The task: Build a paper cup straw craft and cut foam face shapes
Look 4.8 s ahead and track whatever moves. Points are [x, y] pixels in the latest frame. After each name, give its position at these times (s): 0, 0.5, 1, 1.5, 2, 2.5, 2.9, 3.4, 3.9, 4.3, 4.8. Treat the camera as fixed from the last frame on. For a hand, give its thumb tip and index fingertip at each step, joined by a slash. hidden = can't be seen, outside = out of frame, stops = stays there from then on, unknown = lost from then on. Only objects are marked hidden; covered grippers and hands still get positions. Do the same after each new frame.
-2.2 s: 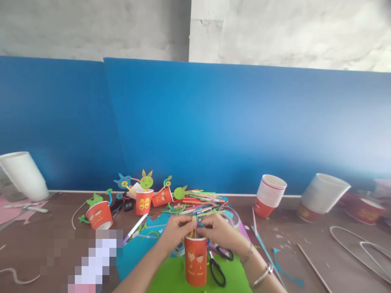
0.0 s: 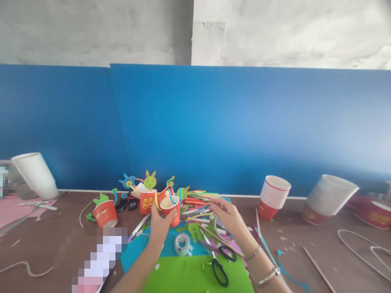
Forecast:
red paper cup with bent straws: hidden [157, 217] [153, 218] [153, 231] stops
clear tape roll: [182, 243] [182, 243] [182, 246] [188, 228] [188, 240] [187, 240] [186, 242] [181, 265] [179, 267] [180, 262] [177, 249]
green foam sheet: [191, 277] [191, 277] [191, 277] [191, 277] [191, 277] [191, 277] [191, 277] [191, 277] [191, 277] [191, 277] outside
right hand: [211, 203]/[207, 201] [194, 240]/[187, 241] [184, 248]/[181, 239] [190, 227]/[188, 231] [191, 237]/[191, 243] [189, 244]/[189, 239] [193, 238]/[191, 238] [188, 250]/[192, 256] [201, 287]/[195, 256] [205, 252]/[203, 229] outside/[182, 256]

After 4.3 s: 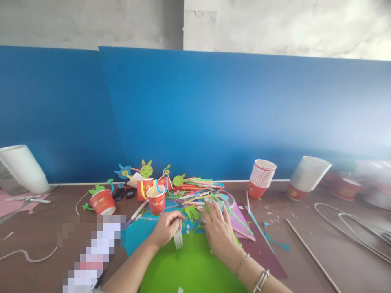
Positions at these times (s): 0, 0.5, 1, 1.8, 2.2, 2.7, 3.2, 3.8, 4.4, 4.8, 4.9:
clear tape roll: [178, 238] [175, 227] [172, 230] [157, 228] [157, 228] [159, 227] [178, 256] [186, 269] [185, 267] [185, 272] [185, 271]
green foam sheet: [194, 265] [192, 260] [194, 261] [195, 258] [199, 257] [197, 254] [206, 254] [209, 255] [203, 262] stops
left hand: [181, 220]/[185, 223] [175, 212]/[179, 212] [170, 214]/[176, 212] [185, 290]/[184, 243] outside/[192, 252] [160, 232]/[160, 217] [178, 270]/[182, 238] [184, 283]/[189, 245] [179, 284]/[184, 239] outside/[191, 247] outside/[190, 247]
right hand: [201, 229]/[199, 210] [185, 275]/[180, 233] [190, 252]/[184, 226] [195, 246]/[187, 220] [194, 242]/[189, 217] [229, 222]/[224, 223] [228, 216]/[224, 218] [216, 210]/[212, 211] [193, 204]/[192, 202] [191, 208]/[186, 204] [190, 208]/[185, 204]

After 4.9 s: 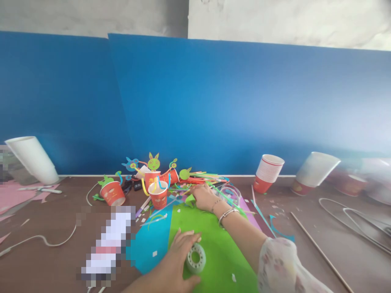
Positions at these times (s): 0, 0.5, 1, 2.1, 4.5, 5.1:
clear tape roll: [195, 258] [194, 257] [194, 258] [163, 251] hidden hidden
white marker with red end: hidden [204, 186] hidden [204, 228] [203, 224] [206, 219]
left hand: [190, 280]/[199, 236] [190, 274]/[194, 229] [172, 258]/[186, 236] [156, 268]/[172, 246] unknown
right hand: [197, 201]/[191, 197] [201, 167]/[194, 166] [186, 188]/[183, 187] [205, 211]/[202, 213] [196, 217]/[197, 219] [190, 220]/[185, 229]

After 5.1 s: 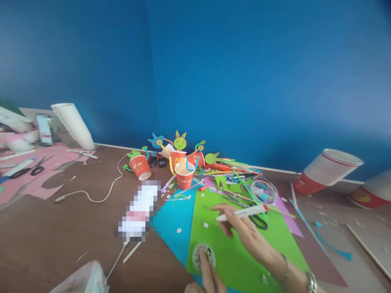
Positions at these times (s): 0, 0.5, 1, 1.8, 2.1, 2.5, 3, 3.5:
clear tape roll: hidden hidden [200, 252] [208, 226] [208, 223] [212, 217] [210, 218] [207, 226]
white marker with red end: [243, 212] [208, 216] [212, 246] [224, 230] [227, 225] [232, 220] [228, 222] [226, 227]
right hand: [223, 209]/[214, 215] [190, 219]/[187, 224] [213, 258]/[198, 243] [216, 224]/[210, 216] [214, 221]/[212, 210] [217, 213]/[219, 204] [215, 215]/[216, 205] [213, 223]/[211, 211]

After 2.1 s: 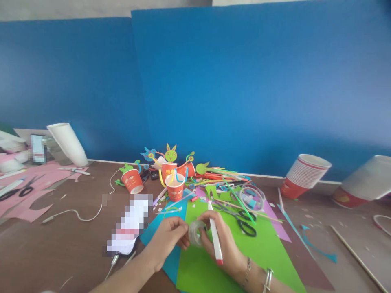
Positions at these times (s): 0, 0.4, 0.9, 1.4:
left hand: [191, 224]/[189, 234] [176, 211]/[177, 222] [191, 225]/[192, 233] [186, 219]/[184, 229]
right hand: [204, 231]/[201, 220] [205, 223]/[207, 213] [205, 225]/[205, 215] [202, 234]/[199, 221]

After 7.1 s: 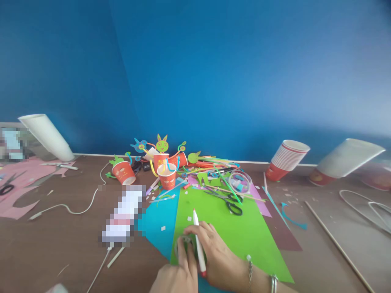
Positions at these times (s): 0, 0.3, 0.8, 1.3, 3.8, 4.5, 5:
white marker with red end: [200, 244] [198, 244] [201, 241] [183, 276] hidden [217, 232] [229, 226]
right hand: [202, 262]/[185, 235] [195, 262]/[184, 233] [199, 264]/[188, 230] outside unknown

